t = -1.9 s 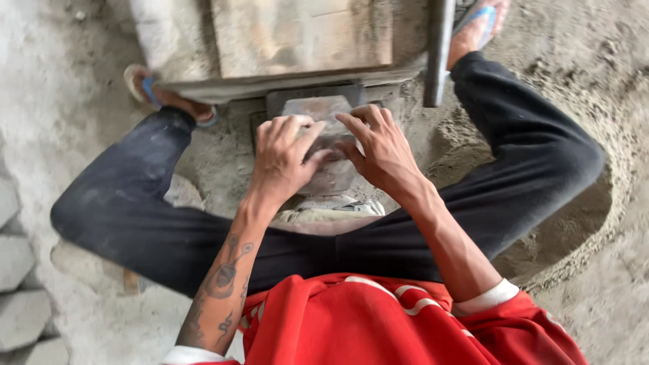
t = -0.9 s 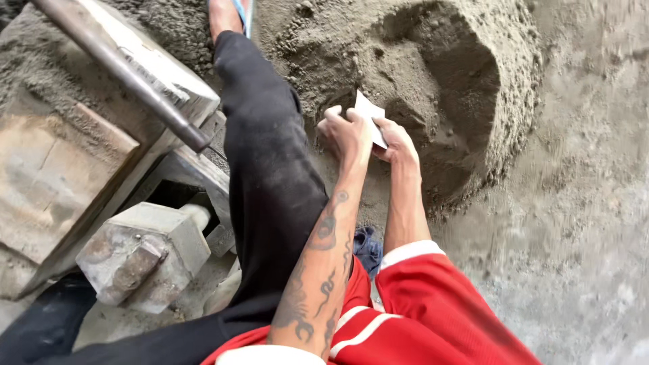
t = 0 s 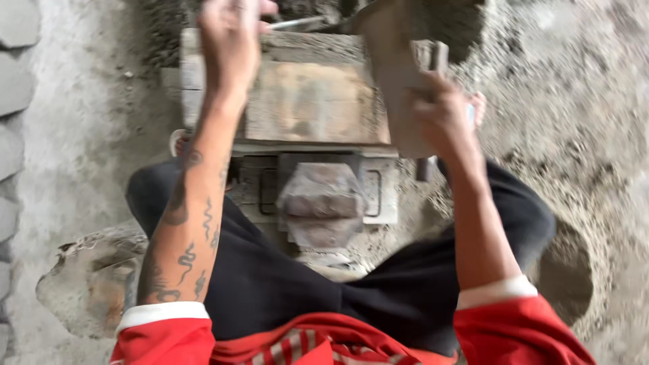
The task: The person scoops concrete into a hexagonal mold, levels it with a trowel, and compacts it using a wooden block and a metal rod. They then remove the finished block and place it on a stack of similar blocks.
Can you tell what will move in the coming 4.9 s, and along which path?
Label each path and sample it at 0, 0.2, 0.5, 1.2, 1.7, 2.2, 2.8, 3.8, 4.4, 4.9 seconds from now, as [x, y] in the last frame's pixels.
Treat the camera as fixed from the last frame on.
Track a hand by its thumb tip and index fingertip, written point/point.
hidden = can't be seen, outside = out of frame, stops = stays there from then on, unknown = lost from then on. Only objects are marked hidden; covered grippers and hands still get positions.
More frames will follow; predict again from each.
flat rectangular metal trowel: [393, 76] [281, 92] [234, 42] outside [243, 70] [116, 61] [138, 28] [302, 71] [355, 58] [423, 105]
left hand: outside/[266, 5] [152, 36]/[162, 28] outside outside outside outside outside [208, 12]/[210, 25] [263, 46]/[263, 54] [298, 54]/[299, 63]
right hand: [419, 105]/[402, 92] [320, 97]/[308, 106] [261, 51]/[251, 56] [183, 3]/[193, 17] [274, 59]/[269, 68] [192, 61]/[197, 72] [195, 16]/[195, 22] [355, 64]/[343, 74] [390, 41]/[391, 45] [431, 124]/[433, 124]

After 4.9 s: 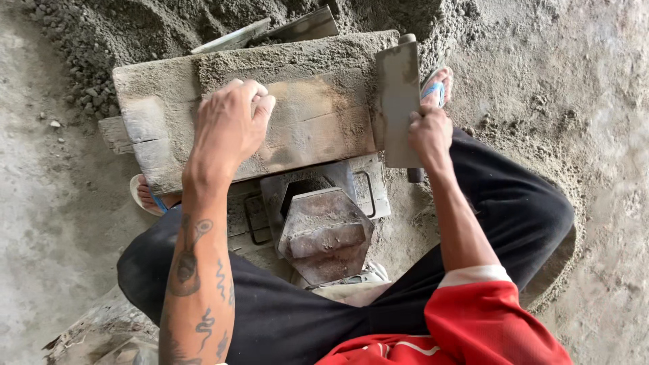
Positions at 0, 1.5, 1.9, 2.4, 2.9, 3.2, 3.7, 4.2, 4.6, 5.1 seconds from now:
flat rectangular metal trowel: [399, 104] [294, 39] [236, 63] [230, 103] [136, 124] [49, 117] [233, 128] [280, 77] [608, 137] [532, 265]
left hand: [264, 101]/[265, 105] [251, 123]/[239, 125] [230, 127]/[215, 135] [164, 141]/[162, 140] [43, 129]/[54, 156] [25, 130]/[36, 144] [80, 118]/[88, 142] [167, 115]/[162, 123] [477, 183]/[472, 170] [510, 257]/[507, 249]
right hand: [410, 121]/[411, 120] [342, 29]/[335, 38] [277, 41]/[281, 63] [256, 85]/[261, 93] [175, 113]/[160, 126] [125, 102]/[125, 114] [267, 112]/[256, 112] [308, 67]/[309, 68] outside [534, 276]/[538, 279]

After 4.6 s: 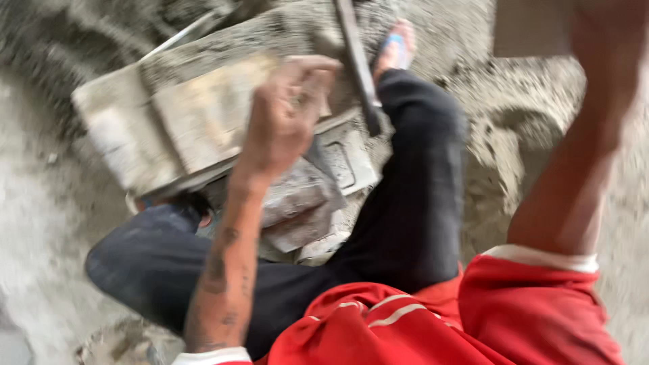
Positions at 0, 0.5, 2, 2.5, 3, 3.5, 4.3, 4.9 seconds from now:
hexagonal metal tamper with handle: [299, 206] [299, 206] [298, 198] [289, 194] [284, 193] [117, 136] [116, 146] [116, 146]
flat rectangular metal trowel: [534, 27] [516, 195] [510, 190] stops
left hand: [328, 79]/[339, 75] [489, 188]/[487, 182] [304, 176]/[298, 165] [287, 220]/[271, 205] [254, 220]/[256, 206] [121, 148]/[82, 154] [141, 152]/[148, 144] [232, 222]/[227, 221]
right hand: [583, 22]/outside [525, 206]/[531, 209] [334, 177]/[321, 160] [301, 220]/[288, 196] [292, 220]/[274, 192] [119, 121]/[77, 124] unknown

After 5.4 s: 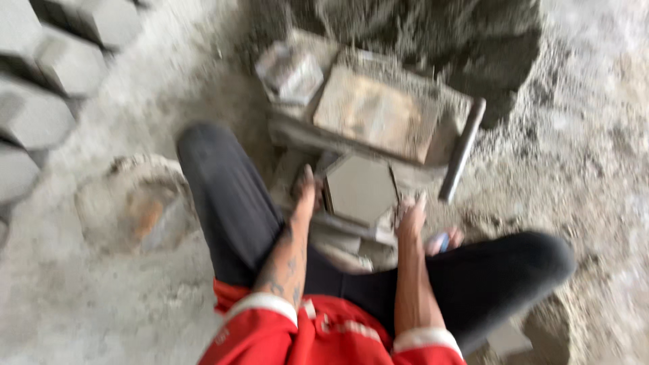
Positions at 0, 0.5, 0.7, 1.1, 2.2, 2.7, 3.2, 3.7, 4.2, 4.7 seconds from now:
hexagonal concrete block: [360, 190] [361, 171] [342, 135] outside outside outside hidden outside outside outside
left hand: [307, 167]/[321, 183] [318, 136]/[341, 150] [282, 85]/[316, 96] unknown
right hand: [426, 193]/[413, 203] [416, 162]/[400, 172] [411, 165]/[404, 144] outside outside outside unknown

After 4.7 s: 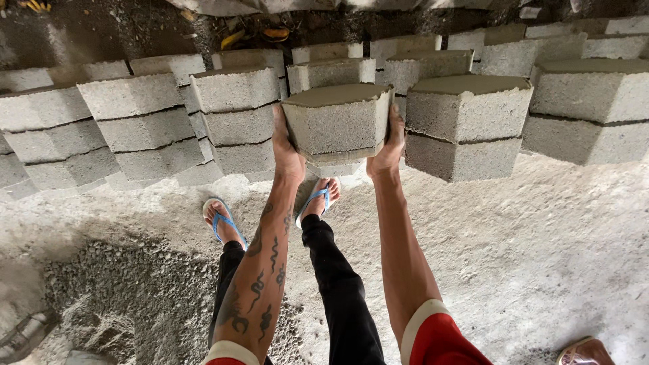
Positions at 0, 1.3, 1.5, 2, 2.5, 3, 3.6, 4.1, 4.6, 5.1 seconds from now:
hexagonal concrete block: [338, 123] [340, 107] [340, 107] hidden hidden hidden hidden hidden hidden hidden
dark hexagonal base plate: hidden [340, 146] [332, 200] [263, 291] outside [48, 345] [244, 283] [287, 277] [250, 266] [234, 253]
left hand: [277, 107]/[303, 109] [293, 147]/[298, 138] [281, 204]/[289, 186] [221, 309]/[238, 287] outside outside/[54, 356] [209, 287]/[220, 276] [260, 255]/[266, 252] [236, 239]/[237, 234] [223, 240]/[218, 233]
right hand: [396, 116]/[381, 100] [388, 144]/[377, 132] [386, 202]/[374, 179] [301, 274]/[295, 256] [65, 364]/[80, 327] [47, 296]/[63, 287] [276, 288]/[288, 276] [316, 291]/[320, 286] [266, 293]/[267, 289] [244, 266]/[251, 265]

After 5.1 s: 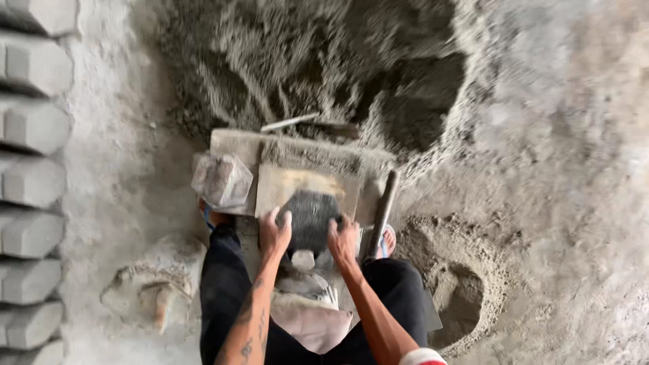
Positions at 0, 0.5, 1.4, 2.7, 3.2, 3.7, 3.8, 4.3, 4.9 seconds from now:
dark hexagonal base plate: [310, 220] [304, 193] [303, 229] [311, 185] [310, 196] [310, 190] stops
square metal mold with hexagonal opening: [304, 262] [304, 262] [304, 262] [304, 262] [304, 262] [304, 262] [304, 262] [303, 234] [302, 262]
left hand: [288, 215]/[279, 210] [297, 210]/[287, 188] [264, 257]/[267, 260] [297, 221]/[293, 193] [297, 232]/[293, 206] [300, 234]/[292, 207] [295, 231]/[284, 212] [261, 230]/[258, 232] [252, 242]/[252, 254]
right hand: [331, 224]/[339, 217] [314, 208]/[325, 190] [308, 259]/[314, 251] [311, 224]/[324, 200] [307, 237]/[324, 213] [305, 239]/[325, 215] [308, 241]/[325, 224] [348, 231]/[348, 234] [356, 253]/[355, 262]

